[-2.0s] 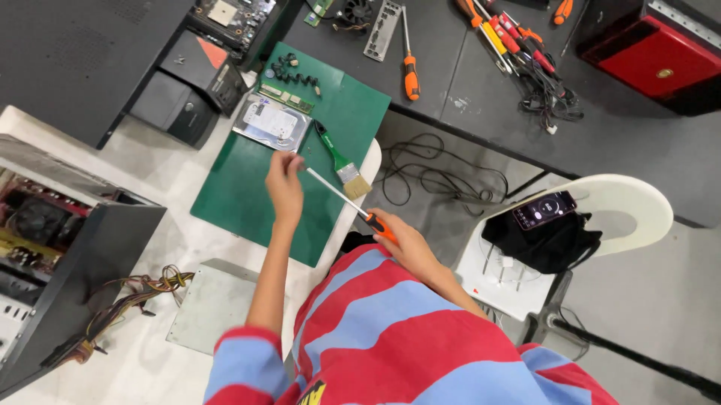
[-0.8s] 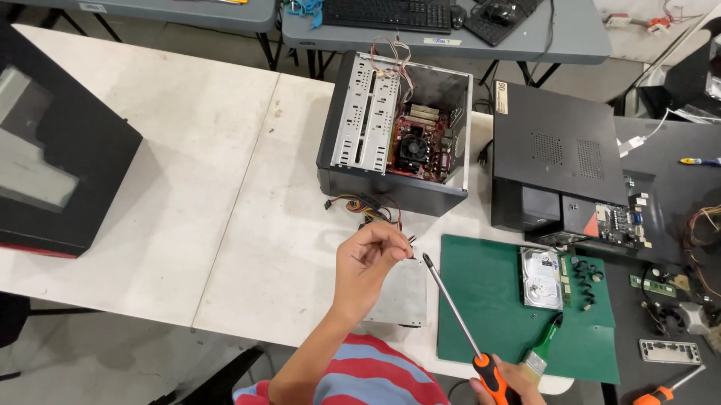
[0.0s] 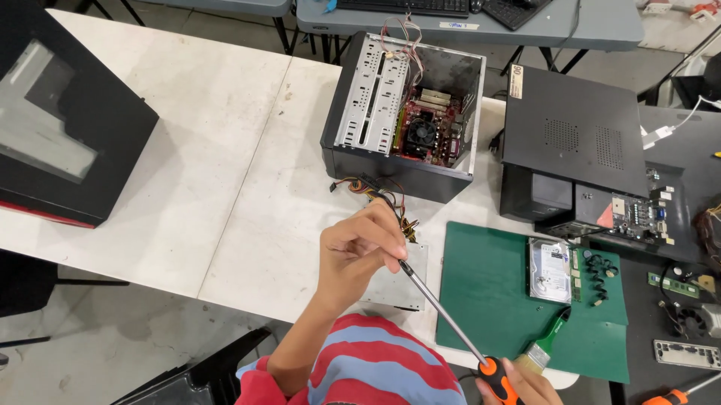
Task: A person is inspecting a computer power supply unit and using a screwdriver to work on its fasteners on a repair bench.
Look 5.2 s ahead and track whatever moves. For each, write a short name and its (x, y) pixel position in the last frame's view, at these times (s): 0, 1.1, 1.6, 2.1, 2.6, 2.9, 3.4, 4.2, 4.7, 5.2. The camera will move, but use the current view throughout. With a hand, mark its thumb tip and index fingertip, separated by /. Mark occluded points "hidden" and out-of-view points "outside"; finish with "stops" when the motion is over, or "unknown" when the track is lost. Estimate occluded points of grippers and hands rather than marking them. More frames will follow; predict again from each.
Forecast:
long screwdriver with orange and black handle: (478, 354) (478, 353) (489, 328) (487, 301) (485, 287) (479, 279) (477, 265) (449, 223) stops
small metal screw: (400, 262) (396, 246) (426, 245) (427, 248) (424, 244) (418, 242) (415, 240) (408, 229) stops
left hand: (409, 250)/(400, 255) (402, 237)/(394, 224) (428, 245)/(429, 228) (428, 252)/(430, 239) (416, 254)/(412, 238) stops
right hand: (480, 383)/(506, 352) (485, 383)/(503, 359) (497, 355)/(514, 334) (494, 324)/(501, 306) (496, 305)/(499, 288) (491, 294)/(493, 279) (494, 276)/(491, 262) (484, 236)/(455, 198) (476, 224)/(458, 207) (445, 229)/(466, 201)

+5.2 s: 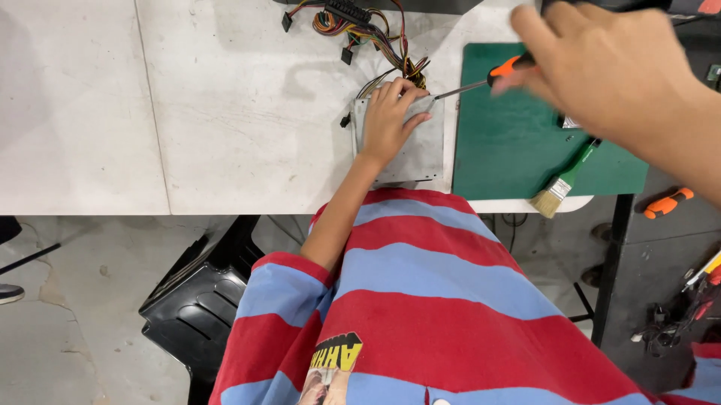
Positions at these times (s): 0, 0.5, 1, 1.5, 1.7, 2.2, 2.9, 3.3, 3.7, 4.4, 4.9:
long screwdriver with orange and black handle: (495, 78) (486, 82) (495, 82) (492, 87) (497, 90) (497, 92) (503, 81) (505, 90) (500, 87) (540, 74) (570, 178)
left hand: (432, 113)/(426, 96) (432, 115)/(425, 96) (432, 114)/(422, 94) (416, 127)/(410, 98) (413, 128)/(422, 106) (409, 133)/(430, 120) (409, 133)/(431, 121) (405, 134)/(431, 121) (404, 136)/(431, 121) (421, 126)/(429, 111) (426, 96)/(425, 98)
right hand: (496, 87)/(541, 29) (535, 81)/(509, 39) (505, 81)/outside (542, 89)/(513, 45) (508, 80)/(540, 44) (523, 112)/(514, 41) (552, 77)/(511, 26) (573, 81)/(513, 43) (531, 70)/(535, 41) outside/(631, 53) (648, 193)/(609, 210)

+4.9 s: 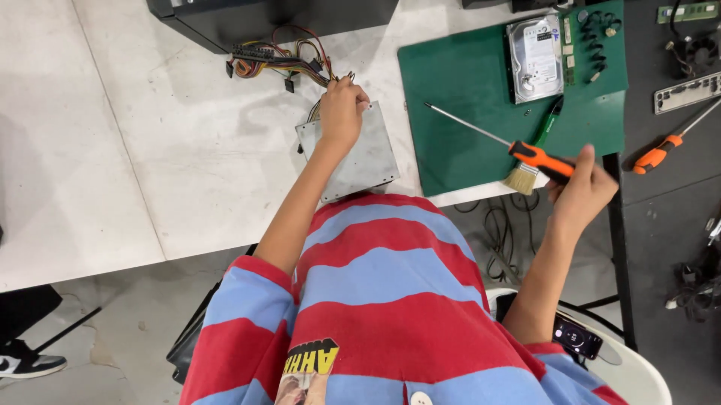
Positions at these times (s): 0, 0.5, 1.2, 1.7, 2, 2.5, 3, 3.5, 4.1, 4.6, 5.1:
long screwdriver with orange and black handle: (513, 147) (595, 158) (553, 97) (562, 98) (561, 101) (576, 116) (534, 151) (454, 181) (401, 200) (467, 230) (471, 244)
small metal screw: (371, 106) (371, 105) (374, 104) (372, 104) hidden hidden hidden hidden hidden (312, 186) (327, 186)
left hand: (368, 102)/(367, 105) (367, 106)/(366, 103) (368, 108)/(367, 104) (366, 108)/(367, 102) (369, 107)/(368, 101) (369, 106)/(366, 102) (372, 115)/(371, 110) (410, 179)/(413, 177) (389, 182)/(392, 180) (319, 179)/(326, 183) (324, 177)/(338, 180)
right hand: (589, 145)/(557, 170) (533, 169)/(551, 154) (521, 113)/(535, 116) (527, 114)/(536, 117) (527, 115)/(538, 119) (528, 115)/(540, 131) (473, 152)/(491, 173) (415, 184)/(439, 196) (394, 202)/(410, 199) (486, 257)/(497, 233) (487, 269)/(501, 252)

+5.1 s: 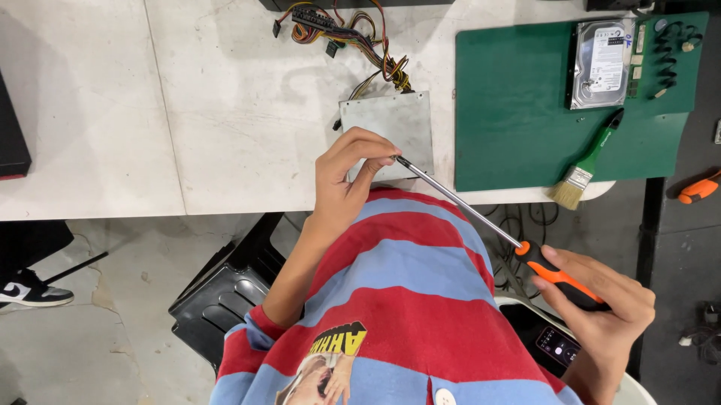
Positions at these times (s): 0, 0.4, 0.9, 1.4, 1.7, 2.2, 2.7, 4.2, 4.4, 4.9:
long screwdriver with orange and black handle: (518, 245) (513, 243) (504, 234) (476, 211) (447, 202) (438, 193) (404, 187) (338, 203) (345, 190) (342, 205)
small metal screw: (395, 158) (392, 160) (378, 169) (368, 173) (350, 186) (348, 187) hidden hidden hidden hidden
left hand: (382, 151)/(399, 155) (377, 154)/(390, 162) (365, 165)/(378, 174) (351, 170)/(331, 140) (357, 174)/(354, 161) stops
right hand: (532, 274)/(552, 258) (531, 264)/(540, 255) (523, 259)/(533, 245) (499, 233)/(502, 213) (472, 219)/(466, 200) (463, 206)/(454, 190) (489, 188)/(414, 181) (371, 188)/(340, 200) (344, 211)/(359, 168) (383, 209)/(354, 217)

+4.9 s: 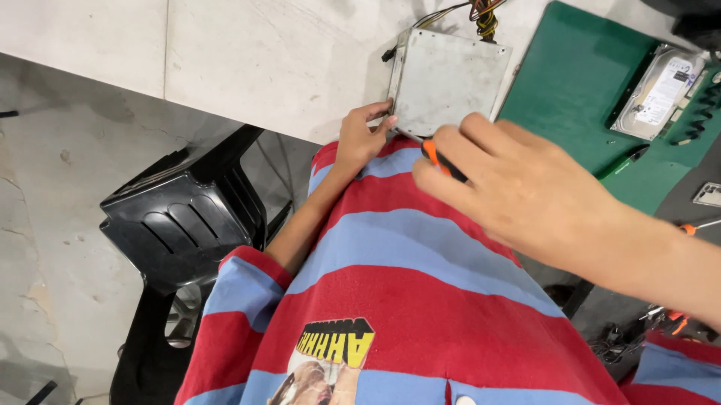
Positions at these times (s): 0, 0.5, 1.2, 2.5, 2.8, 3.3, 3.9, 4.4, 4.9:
long screwdriver with orange and black handle: (430, 149) (451, 122) (444, 139) (460, 140) (456, 142) (479, 148) (503, 154) (642, 193) (588, 205)
gray metal power supply with cables: (451, 85) (451, 85) (451, 85) (451, 85) (451, 85) (464, 92) (461, 101) (466, 107) (462, 122)
left hand: (395, 117)/(390, 103) (395, 118)/(390, 103) (428, 163)/(430, 125) (400, 137)/(426, 133) (413, 132)/(422, 135) (394, 132)/(412, 135) (412, 117)/(404, 100) (481, 77)/(473, 18) (443, 81)/(445, 64)
right hand: (479, 169)/(445, 167) (450, 146)/(453, 114) (407, 164)/(486, 113) (491, 148)/(456, 157) (516, 143)/(485, 150) (488, 157)/(468, 157) (516, 188)/(490, 170) (651, 266)/(660, 232) (577, 213)/(565, 218)

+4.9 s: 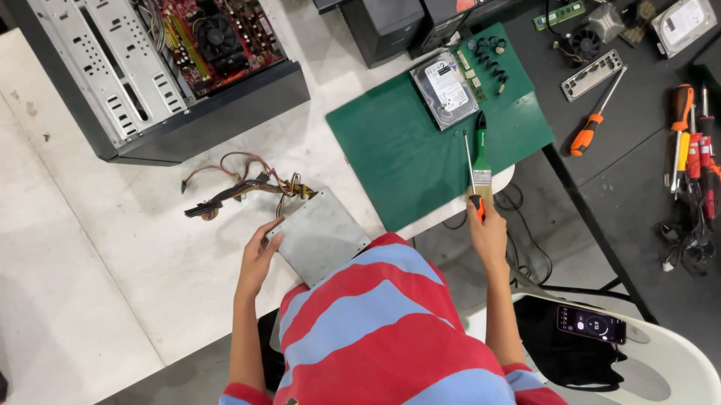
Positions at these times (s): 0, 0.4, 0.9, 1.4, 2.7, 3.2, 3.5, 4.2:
long screwdriver with orange and black handle: (473, 191) (474, 189) (463, 219) (414, 258) (396, 257) (394, 269) (378, 266) (362, 257)
left hand: (281, 233)/(280, 218) (276, 238)/(280, 222) (278, 215)/(282, 213) (282, 210)/(280, 197) (151, 276)/(186, 268) (177, 271)/(200, 271) (190, 270)/(203, 268) (179, 288)/(194, 279)
right hand: (470, 204)/(473, 210) (470, 200)/(475, 203) (468, 233)/(453, 234) (424, 278)/(404, 269) (420, 279)/(407, 245) (414, 280)/(403, 262) (398, 281)/(385, 248) (381, 269)/(367, 242)

